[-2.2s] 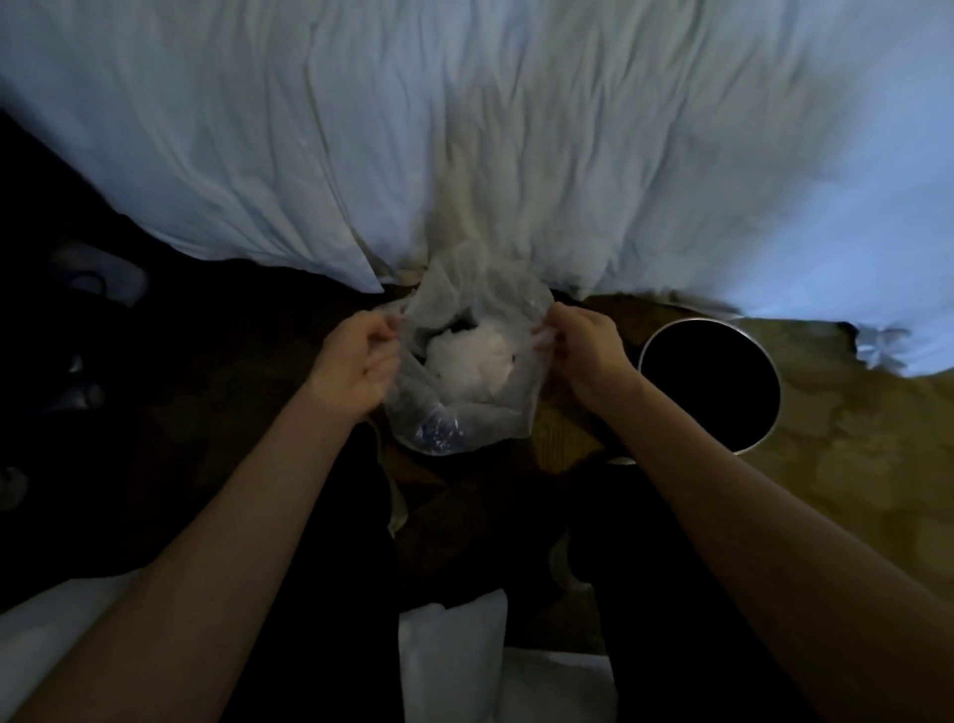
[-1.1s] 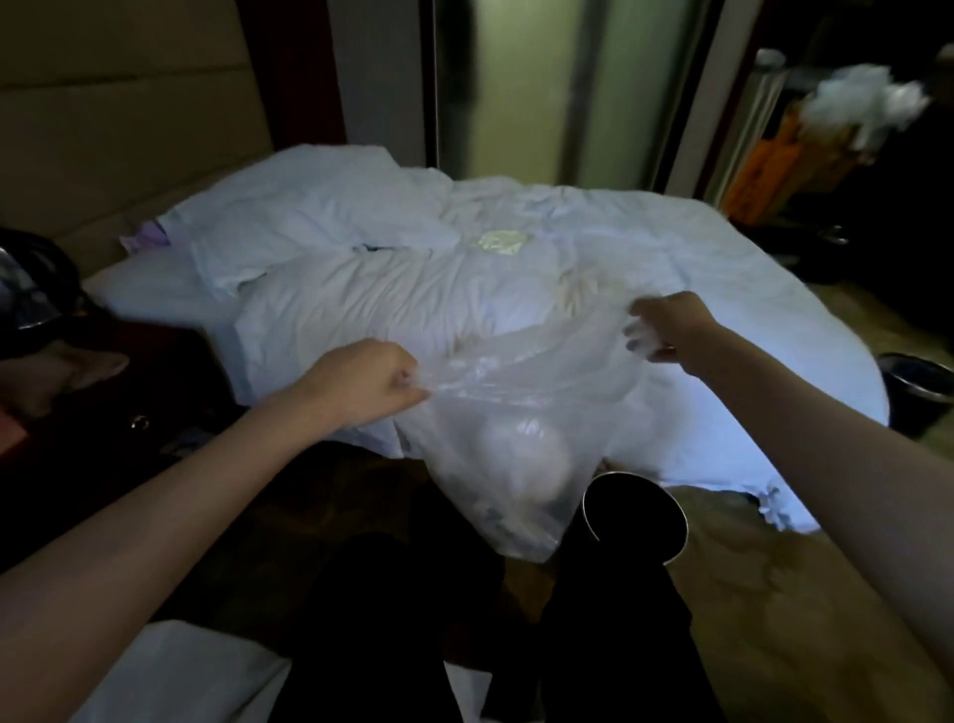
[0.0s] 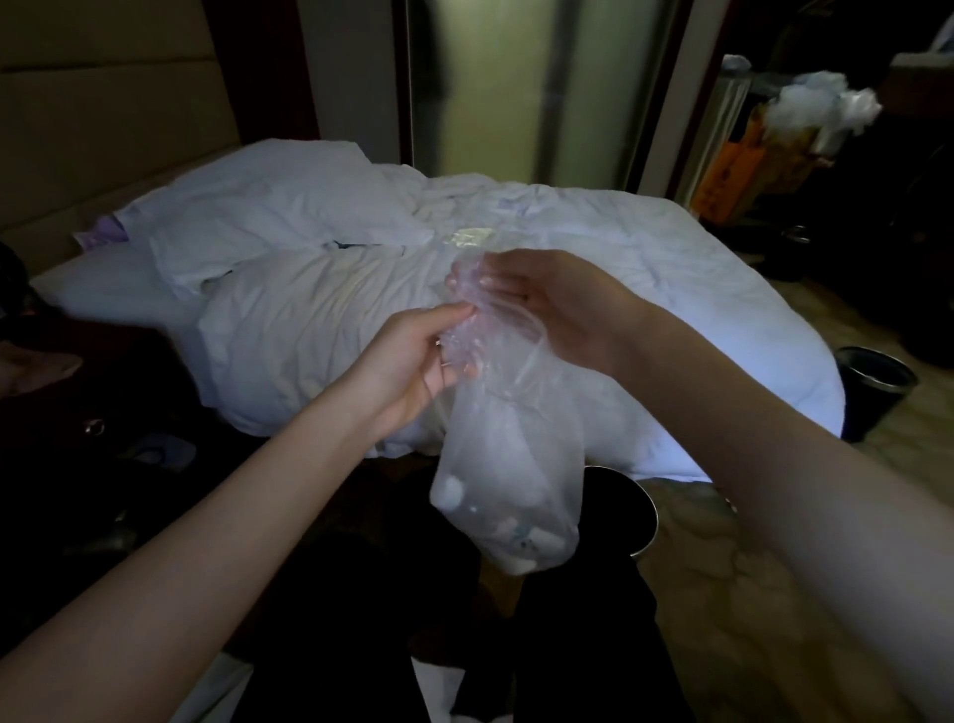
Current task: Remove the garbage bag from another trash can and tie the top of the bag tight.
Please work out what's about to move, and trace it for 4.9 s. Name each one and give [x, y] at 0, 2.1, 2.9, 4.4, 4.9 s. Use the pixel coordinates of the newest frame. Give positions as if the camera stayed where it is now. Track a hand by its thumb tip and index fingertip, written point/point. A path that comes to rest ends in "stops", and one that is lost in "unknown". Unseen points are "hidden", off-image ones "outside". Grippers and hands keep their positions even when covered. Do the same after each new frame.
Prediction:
translucent white garbage bag: [507, 447] [492, 440] [463, 417] [456, 446] [458, 442]
left hand: [472, 311]/[492, 316] [474, 354]/[472, 384] [422, 308]/[438, 358] [501, 372]/[491, 387] [508, 418]/[522, 463]
right hand: [483, 265]/[463, 274] [502, 338]/[492, 342] [491, 343]/[479, 350] [501, 385]/[492, 398] unknown

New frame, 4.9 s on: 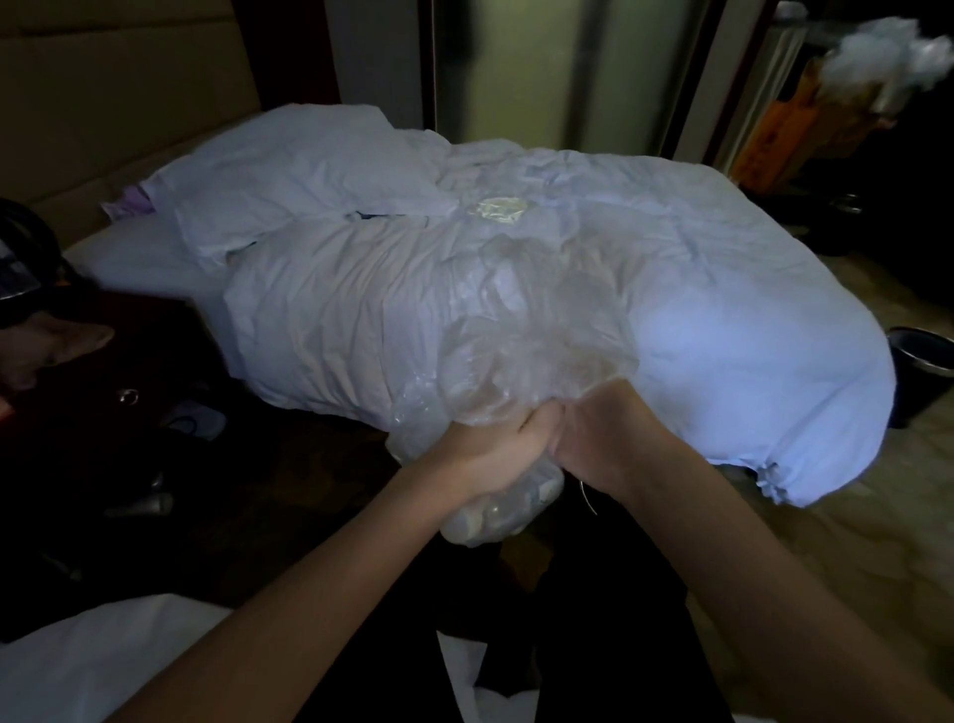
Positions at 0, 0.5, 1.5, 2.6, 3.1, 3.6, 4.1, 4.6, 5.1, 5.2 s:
translucent white garbage bag: [489, 425] [492, 471] [479, 413] [463, 435] [561, 428] [478, 397] [569, 517] [546, 512] [548, 530] [540, 530]
left hand: [542, 401]/[557, 449] [470, 406]/[484, 422] [490, 359]/[482, 348] [422, 338]/[439, 325] [573, 319]/[590, 337] [560, 352]/[581, 366] [604, 383]/[596, 421] [575, 419]/[567, 440] [560, 418]/[567, 418] [533, 411]/[541, 409]

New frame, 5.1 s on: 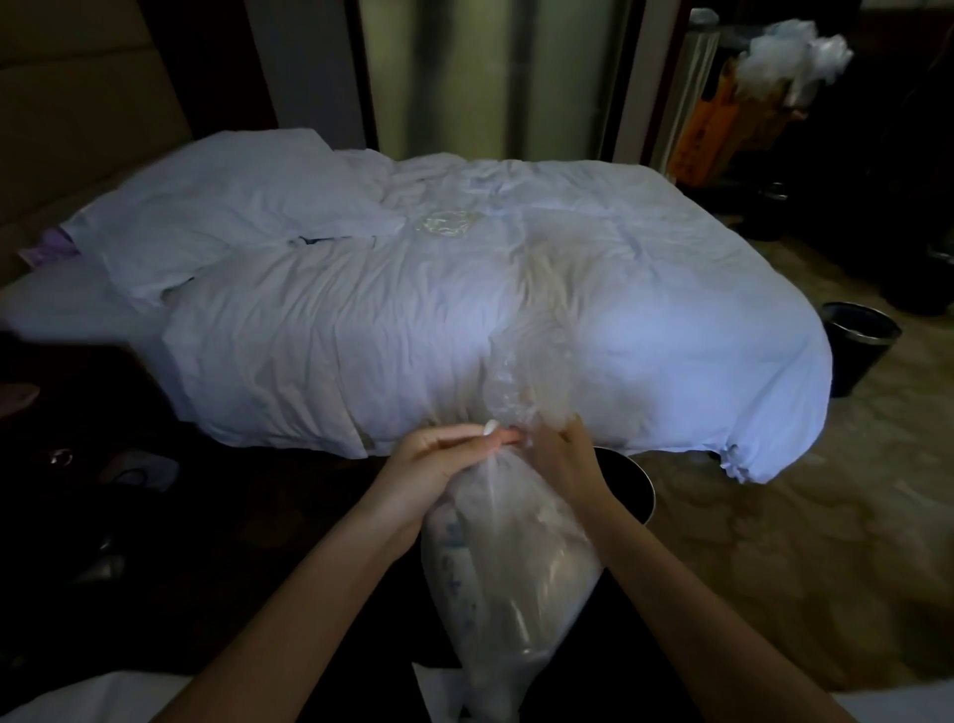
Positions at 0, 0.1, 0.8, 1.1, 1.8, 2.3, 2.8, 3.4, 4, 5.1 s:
translucent white garbage bag: [507, 552] [500, 552] [455, 497] [458, 532] [433, 552] [437, 556] [431, 545] [426, 515] [423, 527] [465, 520]
left hand: [506, 437]/[515, 435] [482, 431]/[490, 428] [465, 413]/[448, 409] [461, 440]/[437, 450] [464, 476]/[452, 472] [446, 498]/[435, 502] [438, 481]/[452, 480] [436, 452]/[446, 458] [441, 453]/[448, 448] [441, 449]/[440, 439]
right hand: [522, 414]/[525, 434] [518, 419]/[519, 441] [494, 414]/[481, 430] [481, 434]/[469, 456] [464, 458]/[447, 458] [451, 447]/[451, 461] [459, 473]/[475, 469] [494, 456]/[478, 476] [450, 465]/[445, 459] [468, 450]/[449, 449]

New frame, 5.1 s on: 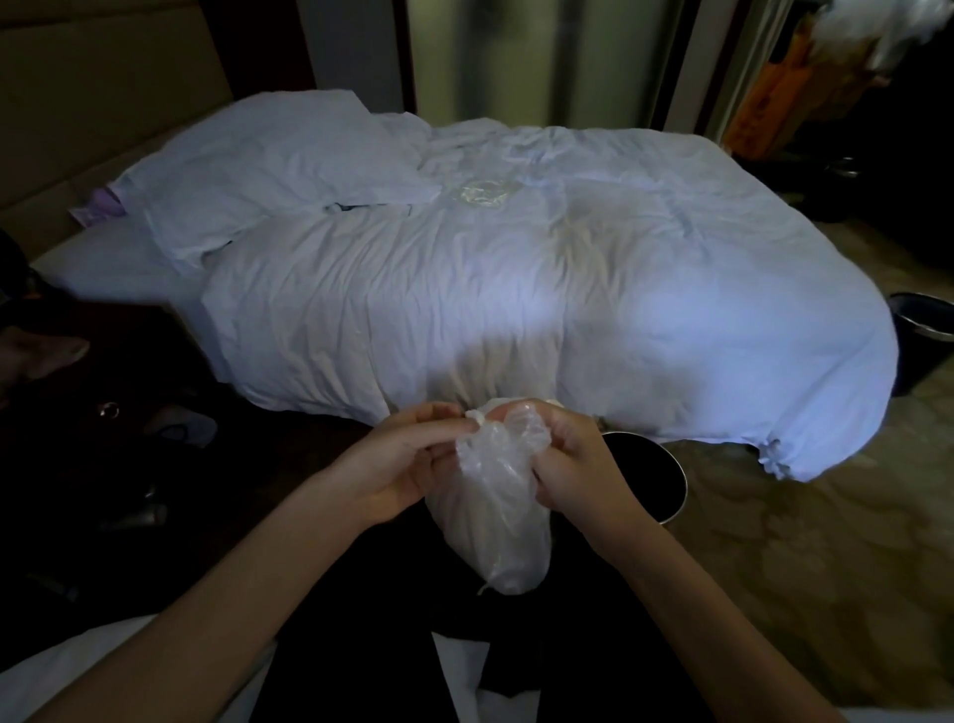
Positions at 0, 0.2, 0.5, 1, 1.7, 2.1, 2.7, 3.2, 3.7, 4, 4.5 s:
translucent white garbage bag: [496, 504] [500, 506] [507, 526] [499, 556] [477, 540] [501, 536] [506, 487] [548, 370] outside outside outside
left hand: [475, 429]/[473, 418] [473, 430]/[483, 422] [486, 453]/[484, 431] [492, 467]/[465, 437] [493, 473]/[486, 456] [489, 469]/[476, 445] [469, 434]/[434, 412] [558, 336]/[551, 324] outside outside outside
right hand: [503, 432]/[483, 430] [519, 453]/[497, 450] [530, 466]/[499, 454] [543, 469]/[502, 460] [506, 471]/[495, 449] [493, 470]/[500, 473] [517, 440]/[538, 439] [567, 357]/[558, 355] outside outside outside

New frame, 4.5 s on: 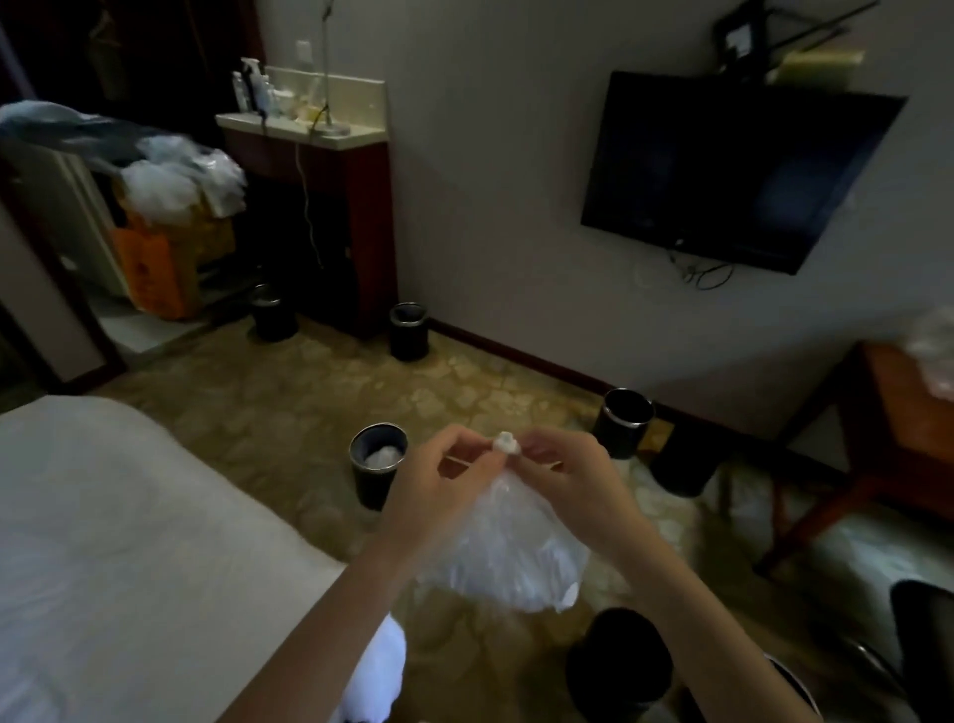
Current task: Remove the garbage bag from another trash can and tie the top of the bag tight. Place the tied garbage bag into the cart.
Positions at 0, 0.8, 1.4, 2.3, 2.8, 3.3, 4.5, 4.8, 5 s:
translucent white garbage bag: [510, 544] [433, 289] [381, 229] [258, 188] [200, 167] [205, 148] [134, 107] [127, 108] [126, 109]
left hand: [512, 447]/[502, 452] [437, 243]/[434, 252] [373, 201]/[372, 202] [249, 175]/[248, 172] [189, 151]/[190, 147] [196, 134]/[195, 132] [128, 100]/[126, 101] stops
right hand: [498, 454]/[495, 460] [431, 255]/[427, 255] [370, 206]/[372, 211] [248, 168]/[249, 168] [188, 144]/[189, 145] [193, 130]/[191, 129] [125, 95]/[124, 94] stops

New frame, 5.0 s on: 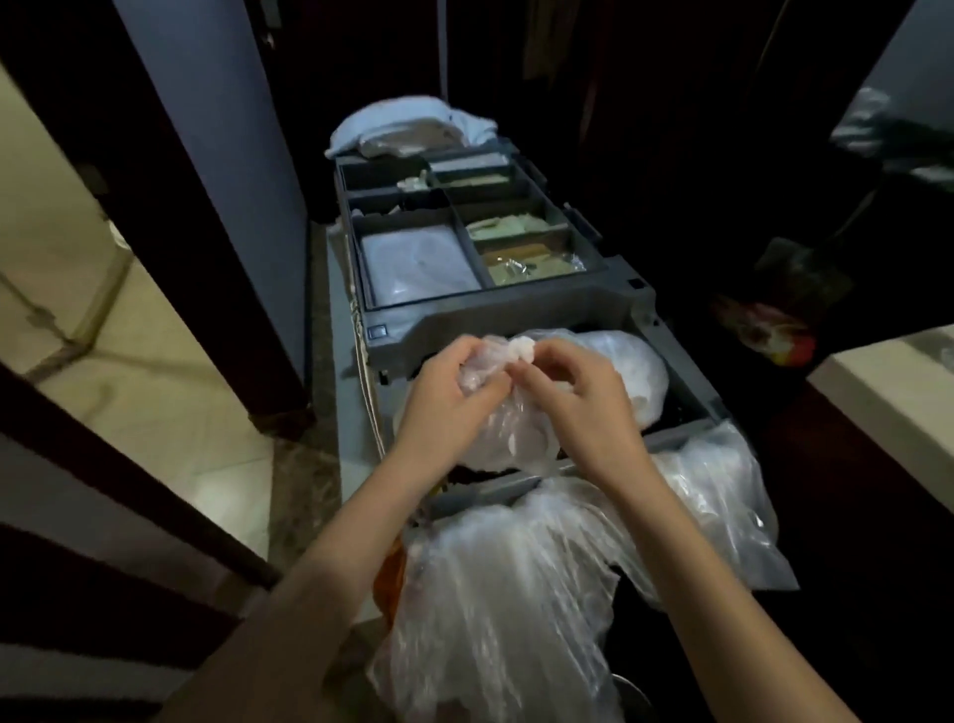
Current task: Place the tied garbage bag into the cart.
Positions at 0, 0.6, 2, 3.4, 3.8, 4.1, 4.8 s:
left hand: [508, 372]/[503, 366] [500, 399]/[496, 393] unknown
right hand: [511, 362]/[510, 378] [553, 380]/[537, 391] unknown

